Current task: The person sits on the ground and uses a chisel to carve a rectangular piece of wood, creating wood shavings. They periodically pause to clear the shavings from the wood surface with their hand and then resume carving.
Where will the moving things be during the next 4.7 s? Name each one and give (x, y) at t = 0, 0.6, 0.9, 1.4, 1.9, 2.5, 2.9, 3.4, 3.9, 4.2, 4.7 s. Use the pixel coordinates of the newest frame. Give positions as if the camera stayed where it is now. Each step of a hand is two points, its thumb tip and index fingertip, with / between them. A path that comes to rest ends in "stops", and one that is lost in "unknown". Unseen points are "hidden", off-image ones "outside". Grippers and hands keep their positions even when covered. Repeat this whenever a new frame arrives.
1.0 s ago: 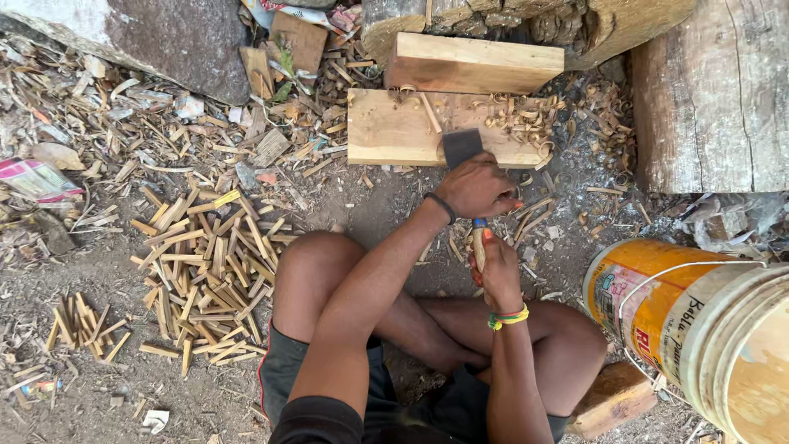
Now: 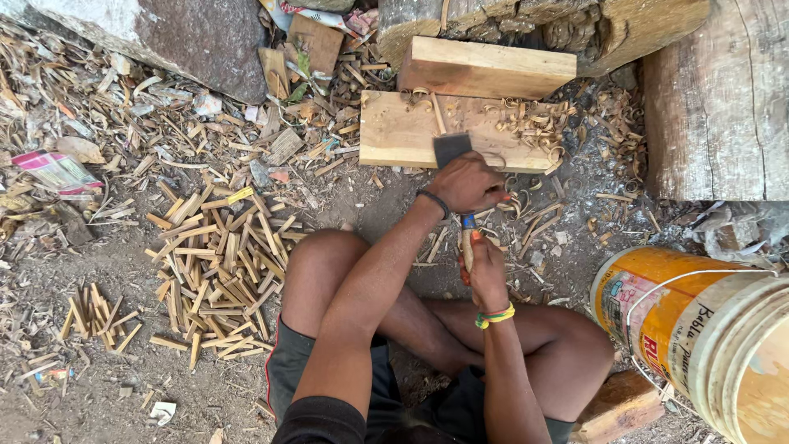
wide-bladed chisel with wooden handle: (466, 212) (448, 211) (457, 213) (453, 203) (445, 200) (437, 186) (446, 168) (494, 190) (551, 208) (552, 221) (567, 265)
small thin wooden stick: (438, 113) (438, 113) (438, 113) (438, 113) (438, 113) (438, 113) (438, 113) (438, 113) (438, 113) (427, 131) (404, 172)
left hand: (506, 200)/(494, 192) (489, 193)/(474, 186) (500, 194)/(482, 189) (494, 179)/(485, 175) (488, 176)/(474, 173) (482, 162)/(469, 159) (492, 148)/(477, 145) (499, 186)/(499, 171) (442, 135)/(421, 117) (440, 122)/(436, 110) (392, 201)/(397, 193)
right hand: (478, 234)/(463, 249) (461, 235)/(448, 249) (472, 236)/(456, 251) (467, 229)/(453, 248) (452, 227)/(441, 241) (445, 208)/(431, 227) (446, 191)/(430, 208) (501, 210)/(476, 221) (551, 235)/(527, 239) (552, 246)/(529, 251) (563, 288)/(538, 291)

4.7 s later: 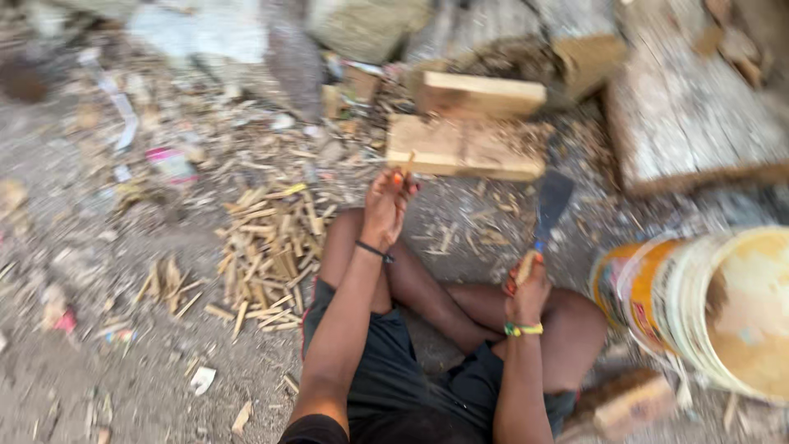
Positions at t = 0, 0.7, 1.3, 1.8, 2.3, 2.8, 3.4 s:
wide-bladed chisel with wooden handle: (541, 237) (508, 255) (488, 236) (486, 243) (486, 244) (504, 253) (509, 253)
small thin wooden stick: (408, 168) (219, 264) (186, 315) stops
small thin wooden stick: hidden hidden hidden hidden (207, 247) (331, 180) hidden
left hand: (399, 177)/(402, 174) (209, 279)/(208, 278) (208, 315)/(192, 316) (232, 269)/(230, 265) (209, 247)/(207, 247) (330, 166)/(324, 168) (431, 139)/(421, 138)
right hand: (541, 256)/(523, 263) (508, 253)/(496, 268) (494, 247)/(486, 261) (490, 253)/(483, 265) (489, 257)/(482, 266) (506, 274)/(494, 276) (512, 270)/(497, 272)

